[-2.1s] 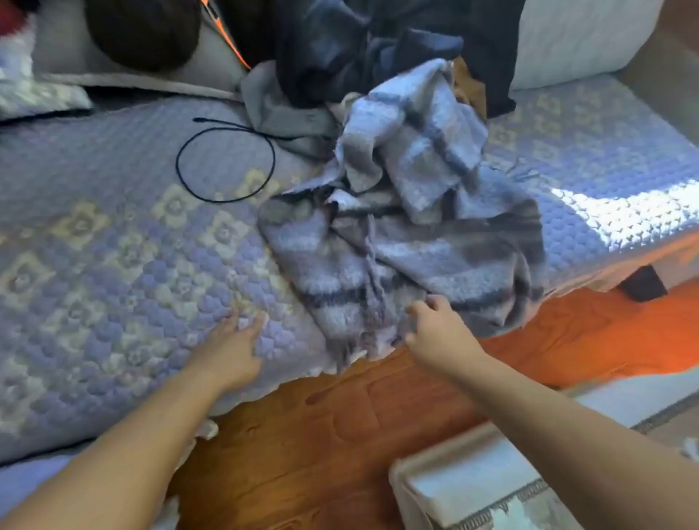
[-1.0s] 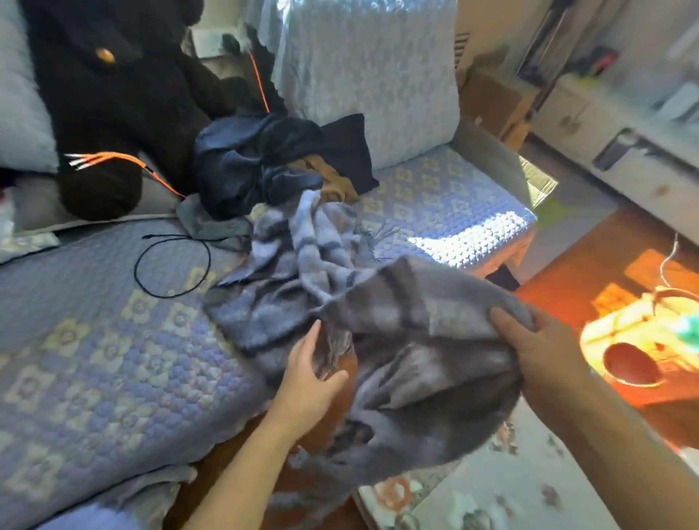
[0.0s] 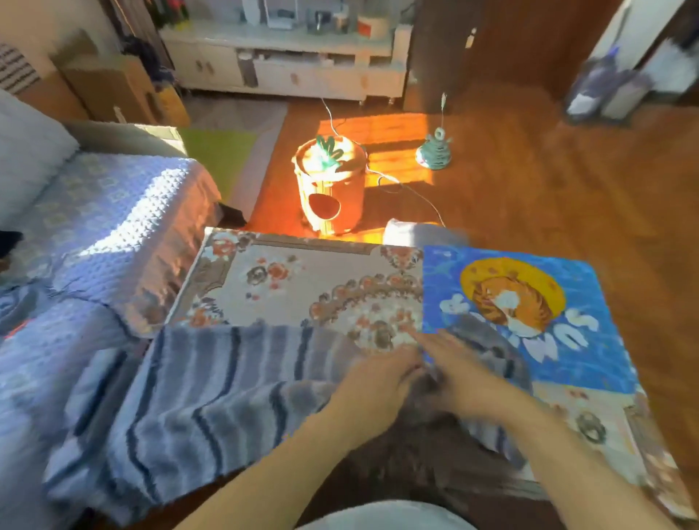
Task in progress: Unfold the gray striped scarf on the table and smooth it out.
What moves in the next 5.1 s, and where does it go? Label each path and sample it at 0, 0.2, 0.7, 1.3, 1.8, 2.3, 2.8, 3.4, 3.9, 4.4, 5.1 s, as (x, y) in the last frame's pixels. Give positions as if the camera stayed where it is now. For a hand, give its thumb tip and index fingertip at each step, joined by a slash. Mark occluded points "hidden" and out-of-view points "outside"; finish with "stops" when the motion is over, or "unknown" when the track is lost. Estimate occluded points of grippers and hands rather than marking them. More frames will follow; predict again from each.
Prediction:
gray striped scarf: (262, 393) (262, 401) (322, 376) (337, 322) (322, 316) (309, 387) (312, 290) (377, 296) (372, 403) (346, 396) (307, 380)
left hand: (420, 367)/(415, 374) (361, 403)/(369, 374) (276, 407)/(242, 362) (333, 375)/(300, 340) (277, 349)/(244, 323) (209, 401)/(204, 399) (172, 198)/(179, 189) (313, 332)/(320, 331) (278, 410)/(278, 403) (219, 436)/(183, 442) (135, 321)/(117, 314)
right hand: (415, 406)/(412, 344) (422, 388)/(395, 372) (482, 273)/(489, 297) (497, 235)/(506, 276) (481, 221)/(475, 242) (496, 347)/(507, 353) (586, 214)/(580, 210) (614, 298)/(597, 289) (500, 380)/(476, 365) (345, 387)/(331, 367) (340, 390)/(335, 373)

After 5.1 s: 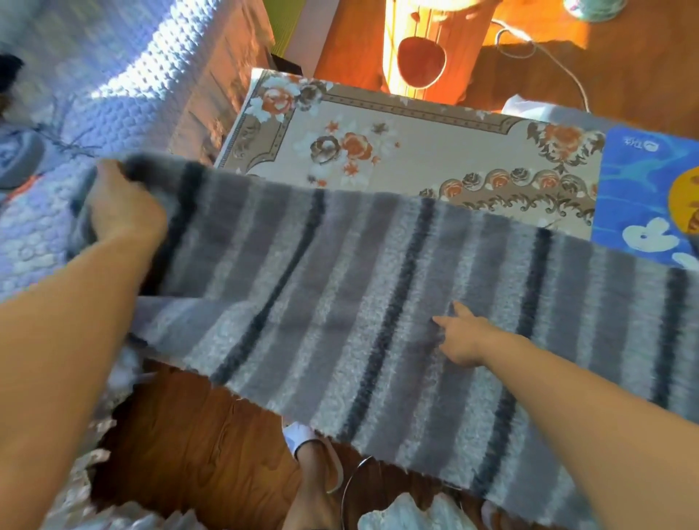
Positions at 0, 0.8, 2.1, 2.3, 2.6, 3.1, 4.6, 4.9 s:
gray striped scarf: (399, 322) (427, 317) (611, 312) (669, 321) outside (633, 334) (640, 349) (625, 348)
left hand: (138, 191)/(110, 176) (314, 325)/(274, 289) outside outside outside outside (684, 445)/(690, 413) (680, 437)/(684, 403)
right hand: (445, 343)/(434, 314) (474, 316)/(484, 275) outside outside outside outside outside outside

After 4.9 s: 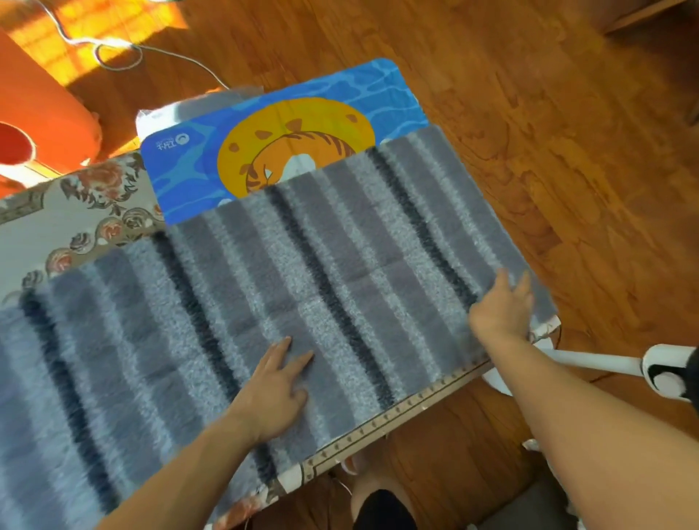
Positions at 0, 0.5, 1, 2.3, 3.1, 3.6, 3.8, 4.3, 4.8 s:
gray striped scarf: (218, 355) (124, 411) (13, 486) outside outside outside outside (184, 391) (168, 392)
left hand: (305, 384)/(308, 346) outside outside outside outside outside outside (100, 515)/(122, 486) outside
right hand: (483, 307)/(507, 267) (131, 405)/(110, 367) outside outside outside outside outside (242, 334)/(249, 349) (166, 391)/(171, 333)

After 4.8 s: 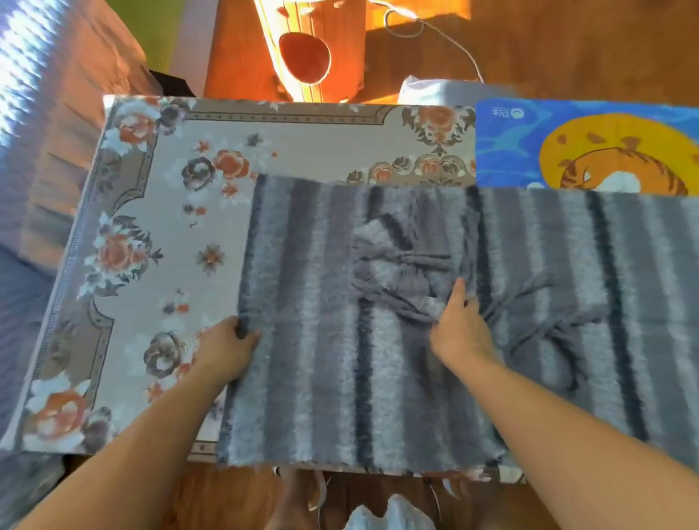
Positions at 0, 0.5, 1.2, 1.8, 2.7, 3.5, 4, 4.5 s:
gray striped scarf: (448, 328) (341, 319) (397, 331) (455, 344) (496, 322) (658, 371) (556, 344) (492, 341)
left hand: (255, 331)/(243, 333) (117, 312)/(92, 304) (452, 483)/(456, 426) (356, 341)/(348, 295) (498, 233)/(500, 217) outside (524, 336)/(508, 303) (274, 301)/(268, 306)
right hand: (438, 325)/(464, 279) (319, 305)/(322, 320) (576, 305)/(585, 294) (507, 312)/(542, 266) (658, 316)/(690, 320) outside outside (488, 331)/(512, 300)

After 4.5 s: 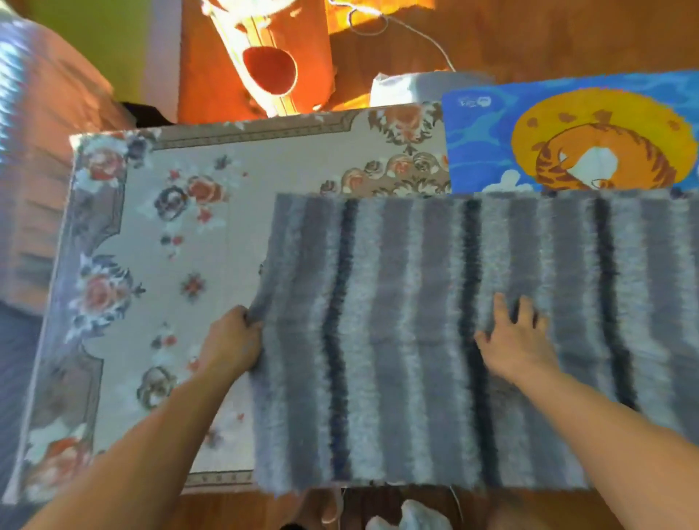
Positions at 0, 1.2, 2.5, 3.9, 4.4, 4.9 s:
gray striped scarf: (481, 339) (377, 322) (396, 338) (405, 339) (422, 340) (398, 327)
left hand: (259, 323)/(252, 330) (581, 457)/(541, 420) (532, 446)/(540, 385) (534, 500)/(516, 395) (509, 458)/(513, 397) (523, 415)/(505, 418)
right hand: (478, 328)/(499, 293) (552, 320)/(568, 331) (670, 427)/(660, 368) (560, 407)/(524, 398) (697, 503)/outside (599, 457)/(577, 451)

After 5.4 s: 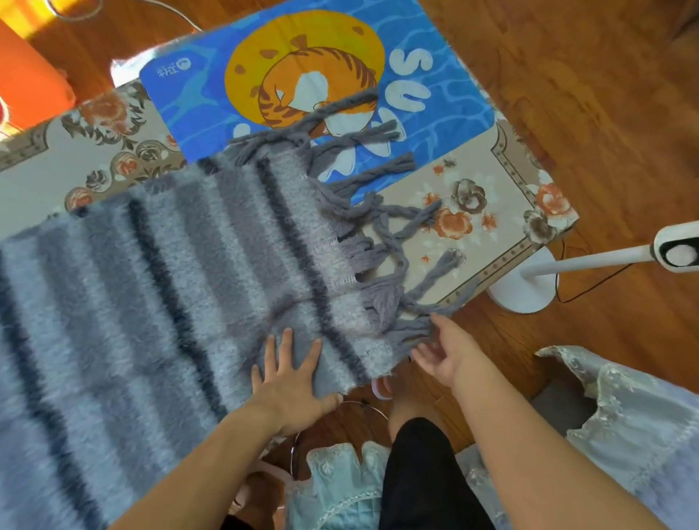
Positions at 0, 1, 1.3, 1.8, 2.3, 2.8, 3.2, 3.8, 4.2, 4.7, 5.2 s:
gray striped scarf: (186, 333) (189, 295) (173, 266) (191, 269) (200, 264) (203, 260) (199, 255) (211, 258) (220, 255) (214, 264) (214, 258)
left hand: (344, 394)/(318, 336) (220, 193)/(205, 173) (192, 164)/(183, 162) (215, 157)/(203, 138) (278, 219)/(255, 175) (278, 213)/(253, 178) (276, 214)/(254, 180) (278, 220)/(255, 180) stops
right hand: (422, 315)/(425, 326) (290, 136)/(308, 130) (318, 73)/(310, 88) (291, 116)/(303, 111) (332, 162)/(324, 159) (349, 155)/(339, 134) (331, 107)/(296, 81) (348, 173)/(331, 157) (331, 168)/(321, 154) (397, 159)/(383, 143) (379, 146)/(367, 137)

